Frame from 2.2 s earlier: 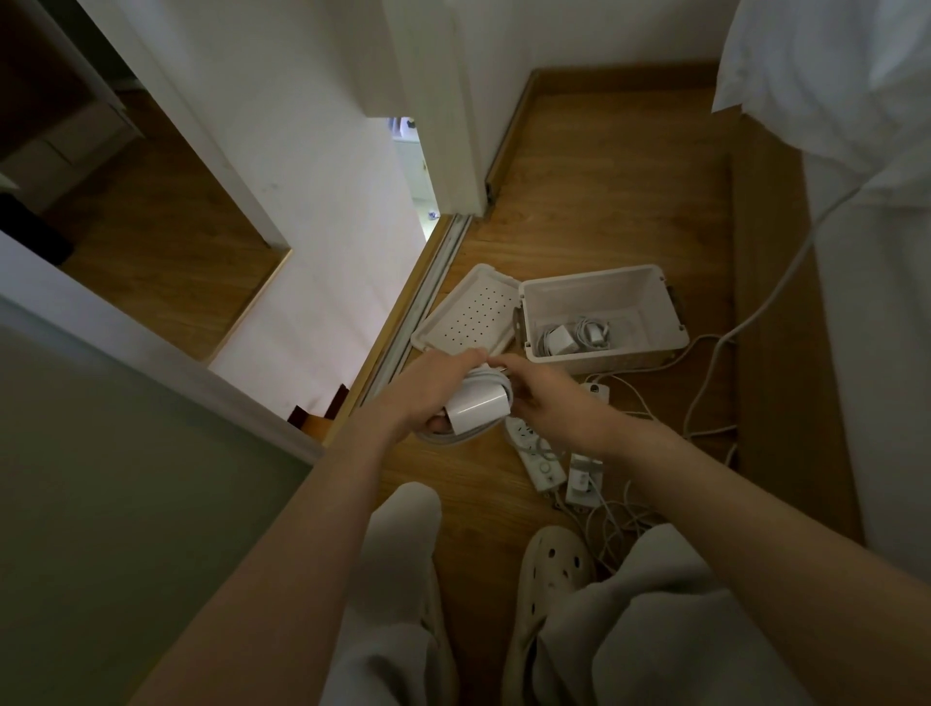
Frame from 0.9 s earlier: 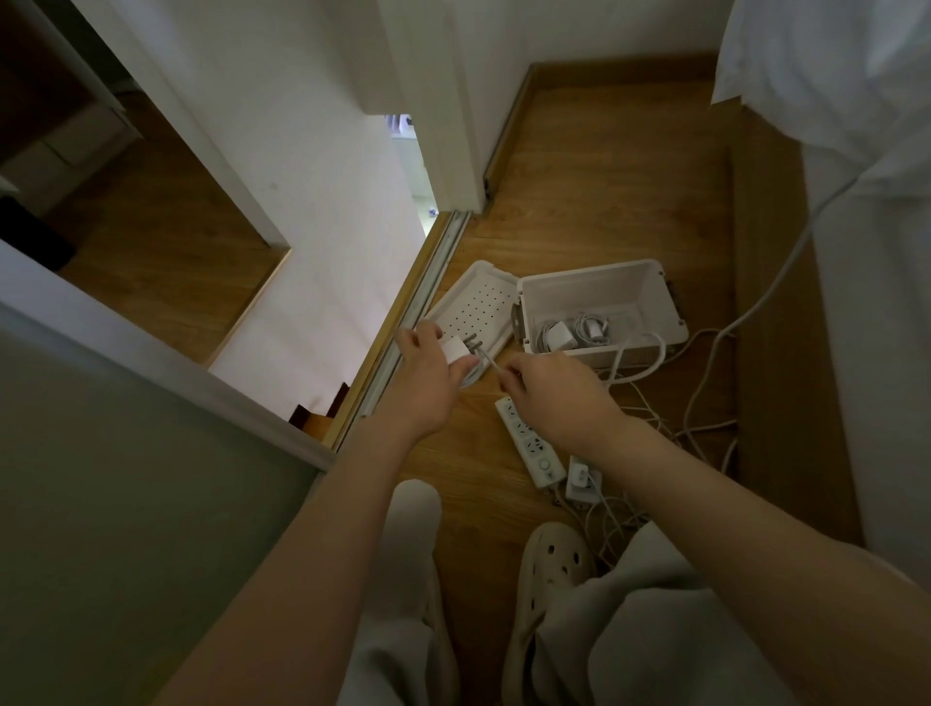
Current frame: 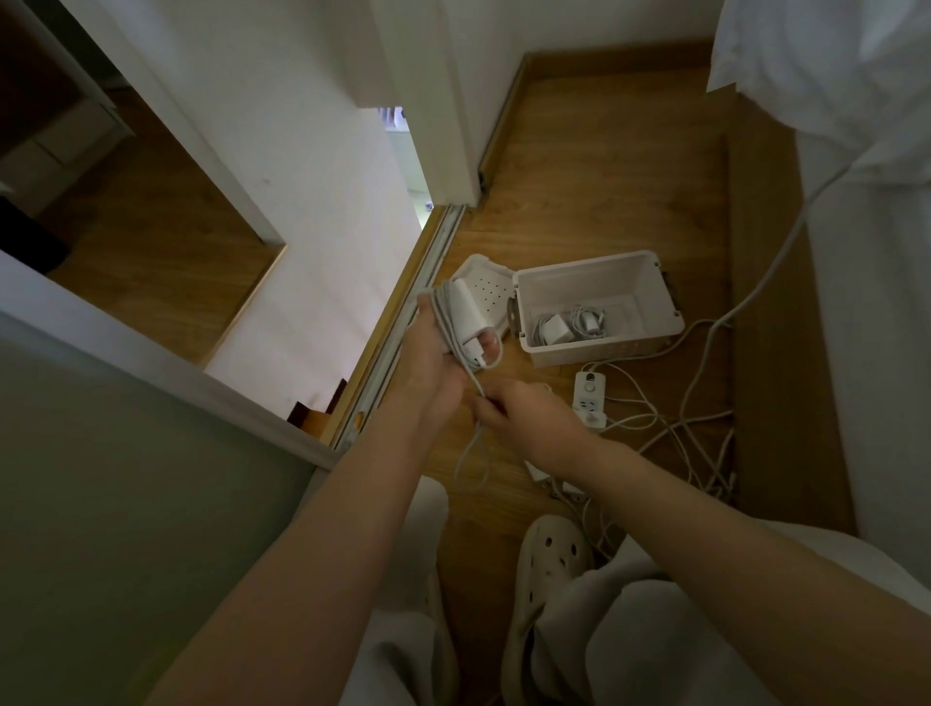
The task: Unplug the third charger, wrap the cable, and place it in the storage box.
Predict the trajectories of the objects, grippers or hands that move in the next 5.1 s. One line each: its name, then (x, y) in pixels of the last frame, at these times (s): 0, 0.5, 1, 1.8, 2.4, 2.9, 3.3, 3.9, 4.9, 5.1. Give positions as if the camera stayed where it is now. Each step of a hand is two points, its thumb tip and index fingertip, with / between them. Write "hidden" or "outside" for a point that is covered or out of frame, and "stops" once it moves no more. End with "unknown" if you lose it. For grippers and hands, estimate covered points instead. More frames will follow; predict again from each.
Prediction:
white charger with grey cable: (463, 316) (413, 324) (370, 334) (435, 408) (437, 430) (439, 419) (451, 401) (451, 405) (452, 351) (453, 339)
left hand: (428, 291)/(475, 299) (405, 294)/(442, 309) (370, 306)/(394, 323) (452, 364)/(447, 386) (482, 367)/(463, 417) (458, 331)/(473, 386) (457, 310)/(471, 374) (469, 324)/(468, 377) (481, 358)/(439, 312) (475, 338)/(427, 300)
right hand: (466, 395)/(477, 425) (474, 384)/(464, 402) (557, 363)/(549, 368) (509, 383)/(486, 347) (481, 409)/(439, 354) (472, 404)/(440, 367) (518, 351)/(502, 355) (484, 400)/(478, 347) (500, 360)/(513, 377) (477, 375)/(474, 387)

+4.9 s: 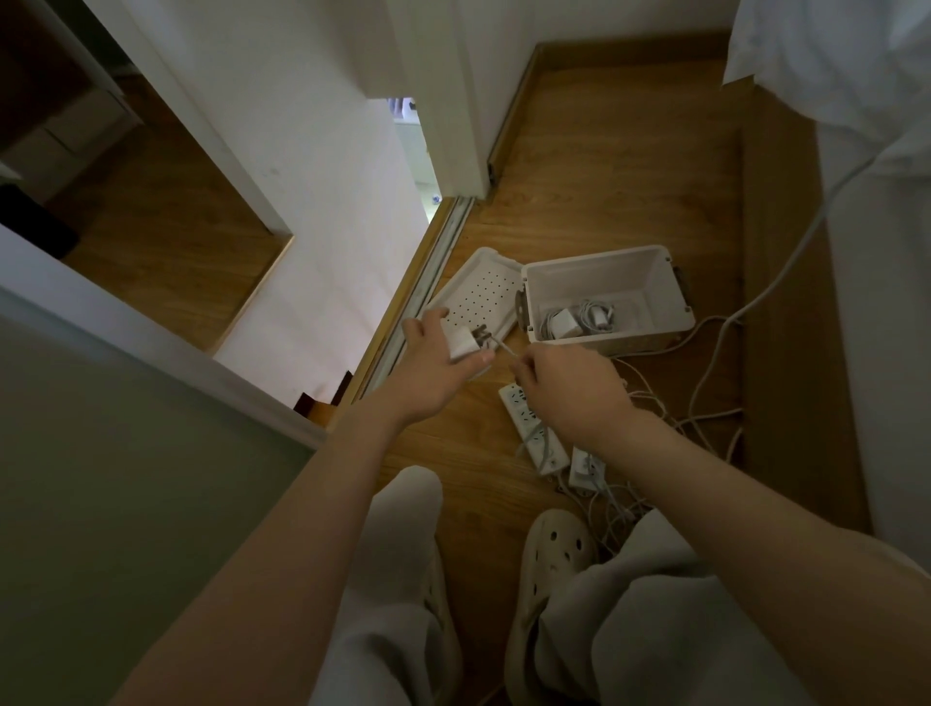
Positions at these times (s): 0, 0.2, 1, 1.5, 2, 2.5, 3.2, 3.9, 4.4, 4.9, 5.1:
white charger with grey cable: (463, 342) (464, 331) (424, 319) (446, 340) (444, 358) (465, 371) (465, 329) (453, 366) (446, 373) (444, 351) (448, 331)
left hand: (492, 350)/(450, 303) (486, 330)/(437, 290) (421, 300)/(446, 309) (439, 310)/(466, 332) (456, 310)/(473, 334) (477, 350)/(462, 354) (446, 293)/(440, 312) (464, 317)/(474, 332) (456, 350)/(435, 346) (434, 307)/(431, 333) (437, 294)/(454, 307)
right hand: (512, 352)/(524, 370) (489, 367)/(485, 379) (525, 376)/(517, 387) (468, 456)/(447, 402) (510, 386)/(536, 407) (507, 340)/(524, 366) (474, 377)/(474, 380) (502, 383)/(526, 400) (506, 361)/(513, 370) (454, 408)/(431, 379) (468, 404)/(438, 369)

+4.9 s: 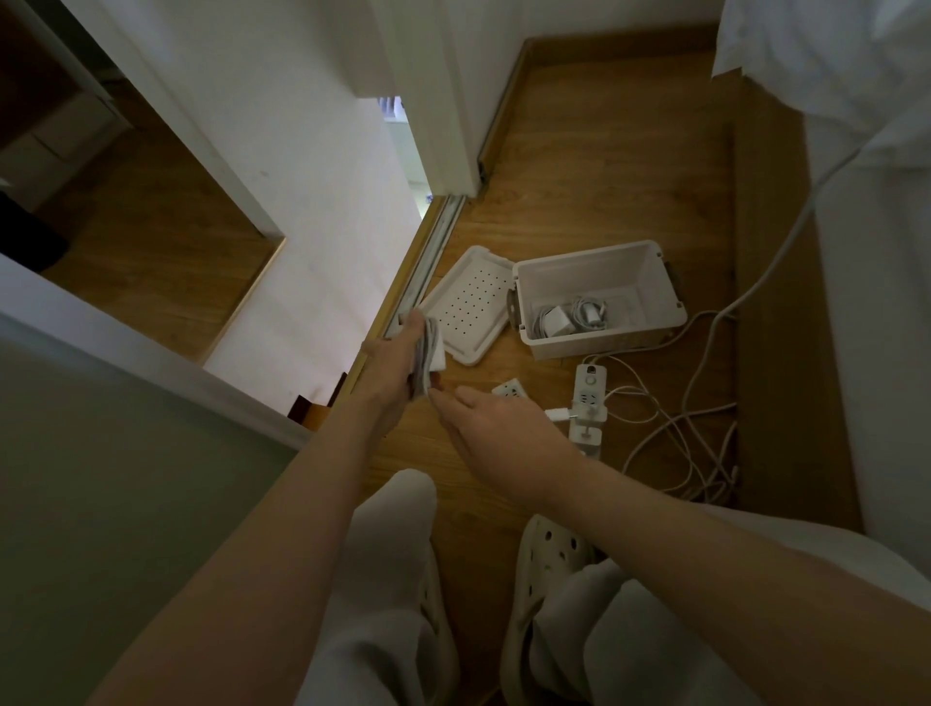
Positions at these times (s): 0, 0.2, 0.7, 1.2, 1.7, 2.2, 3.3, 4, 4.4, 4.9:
white charger with grey cable: (429, 354) (432, 333) (419, 329) (447, 326) (460, 335) (477, 330) (482, 332) (482, 344) (489, 355) (493, 367)
left hand: (419, 309)/(417, 335) (421, 296)/(438, 309) (392, 288)/(438, 301) (430, 283)/(478, 301) (437, 286)/(484, 299) (448, 273)/(485, 296) (463, 283)/(493, 290) (457, 313)/(483, 324) (481, 305)/(511, 329) (495, 317)/(493, 333)
right hand: (440, 411)/(415, 382) (454, 407)/(423, 373) (486, 379)/(489, 376) (495, 369)/(501, 352) (511, 370)/(490, 360) (506, 343)/(478, 366) (536, 357)/(511, 342) (531, 366)/(504, 357) (515, 356)/(499, 355) (510, 330)/(508, 307)

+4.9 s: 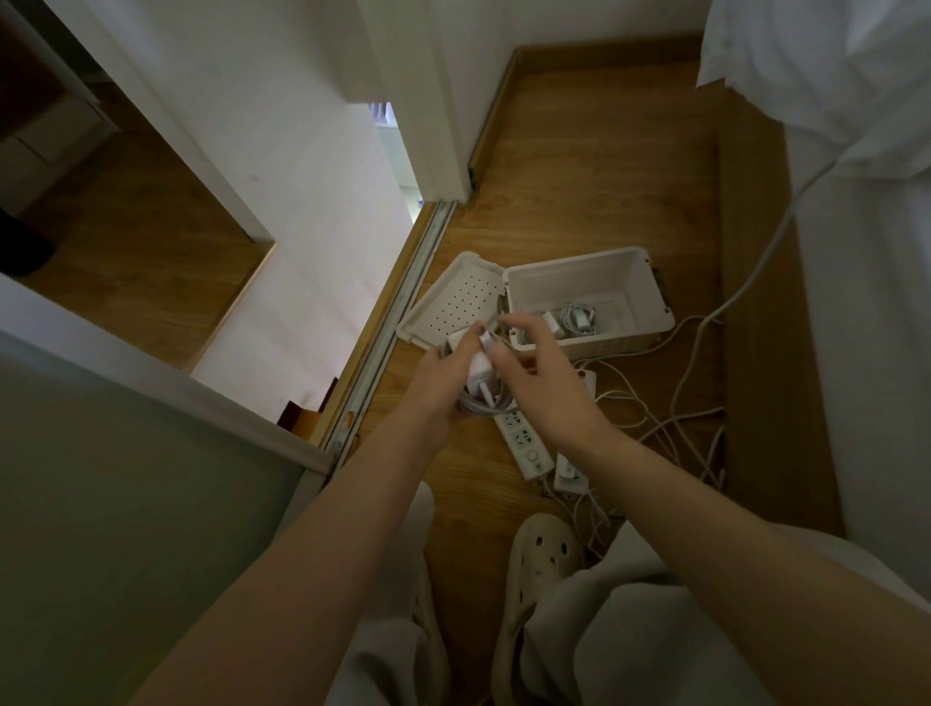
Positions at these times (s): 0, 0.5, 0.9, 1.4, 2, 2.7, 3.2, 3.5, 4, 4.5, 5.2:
white charger with grey cable: (482, 374) (479, 375) (473, 365) (494, 355) (466, 358) (459, 360) (467, 349) (468, 352) (483, 357) (503, 345) (586, 305)
left hand: (483, 324)/(482, 340) (493, 349)/(486, 356) (467, 324)/(471, 338) (520, 345)/(501, 305) (469, 312)/(471, 309) (472, 319)/(453, 317) (463, 298)/(463, 297) (464, 300)/(481, 315) (475, 306)/(471, 317) (493, 320)/(493, 332) (524, 350)/(534, 327)
right hand: (498, 338)/(496, 314) (493, 382)/(478, 352) (514, 321)/(513, 321) (515, 358)/(496, 372) (499, 367)/(473, 363) (473, 364)/(466, 363) (479, 359)/(484, 344) (484, 354)/(477, 337) (509, 348)/(527, 316) (478, 367)/(510, 320) (579, 307)/(606, 302)

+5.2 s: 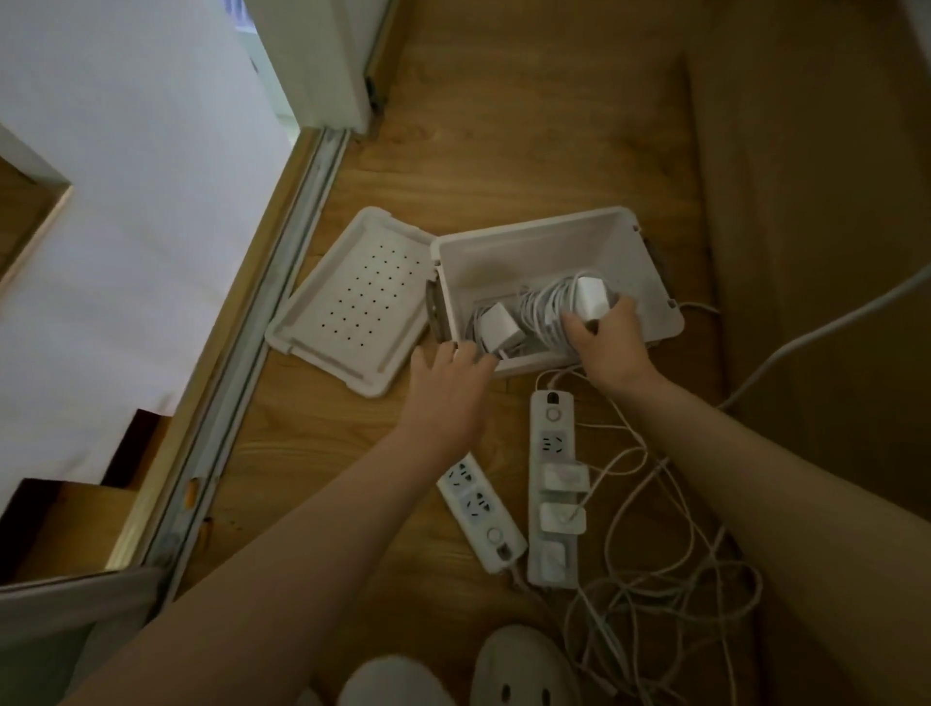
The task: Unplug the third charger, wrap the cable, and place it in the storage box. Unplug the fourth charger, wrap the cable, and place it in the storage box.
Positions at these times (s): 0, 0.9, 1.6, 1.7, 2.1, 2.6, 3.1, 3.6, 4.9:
white charger with grey cable: (575, 306) (581, 319) (590, 318) stops
white charger with white cable: (564, 477) (564, 477) (564, 477) (564, 477) (557, 455) (553, 456) (553, 457) (567, 439) (496, 438)
left hand: (481, 384)/(495, 343) (475, 368)/(503, 332) (528, 490)/(530, 447) (533, 498)/(536, 452) (542, 467)/(548, 439) (557, 496)/(543, 446) (558, 503)/(551, 435) (559, 507)/(547, 437) (490, 408)/(513, 415)
right hand: (565, 310)/(600, 298) (591, 328)/(606, 304) (573, 484)/(557, 466) (566, 482)/(553, 458) (560, 464)/(540, 438) (550, 463)/(545, 440) (546, 463)/(537, 435) (555, 443)/(550, 419) (555, 374)/(541, 400)

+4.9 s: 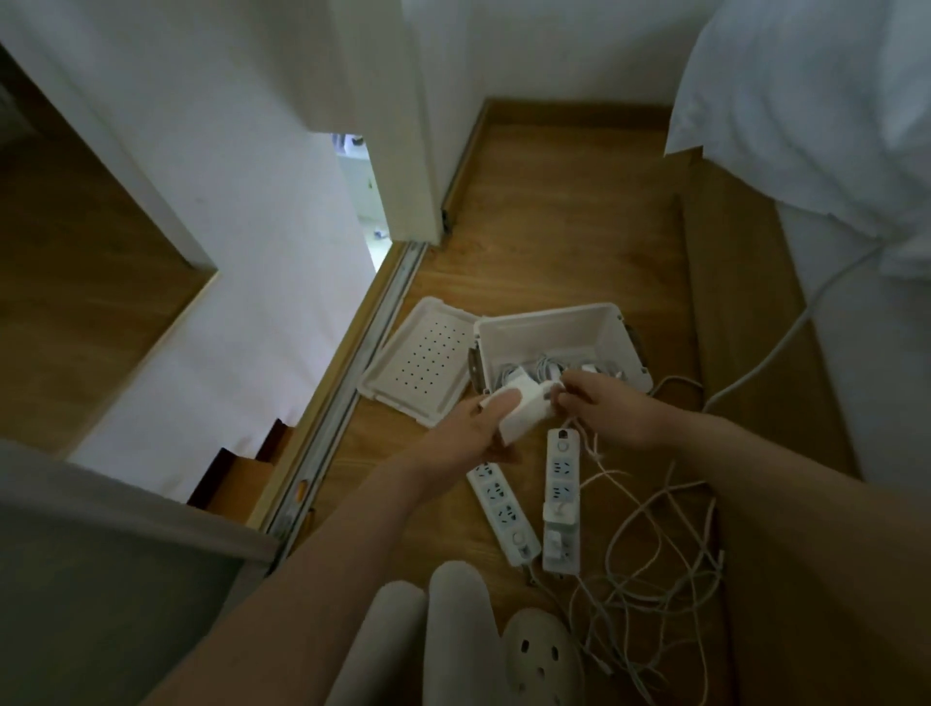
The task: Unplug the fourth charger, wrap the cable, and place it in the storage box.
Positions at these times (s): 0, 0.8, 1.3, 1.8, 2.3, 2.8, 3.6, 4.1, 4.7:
white charger with white cable: (522, 408) (443, 399) (385, 421) (395, 423) (498, 499) (456, 466) (463, 436) (532, 503) (429, 473)
left hand: (520, 396)/(531, 406) (452, 365)/(451, 359) (394, 401)/(380, 382) (382, 392)/(411, 386) (502, 455)/(522, 473) (461, 444)/(432, 406) (444, 410)/(465, 410) (538, 467)/(532, 488) (433, 434)/(397, 428)
right hand: (554, 389)/(546, 402) (554, 180)/(544, 202) (452, 372)/(442, 385) (415, 491)/(423, 548) (527, 485)/(536, 520) (564, 428)/(566, 442) (490, 523)/(493, 557) (549, 492)/(536, 503) (539, 455)/(535, 471)

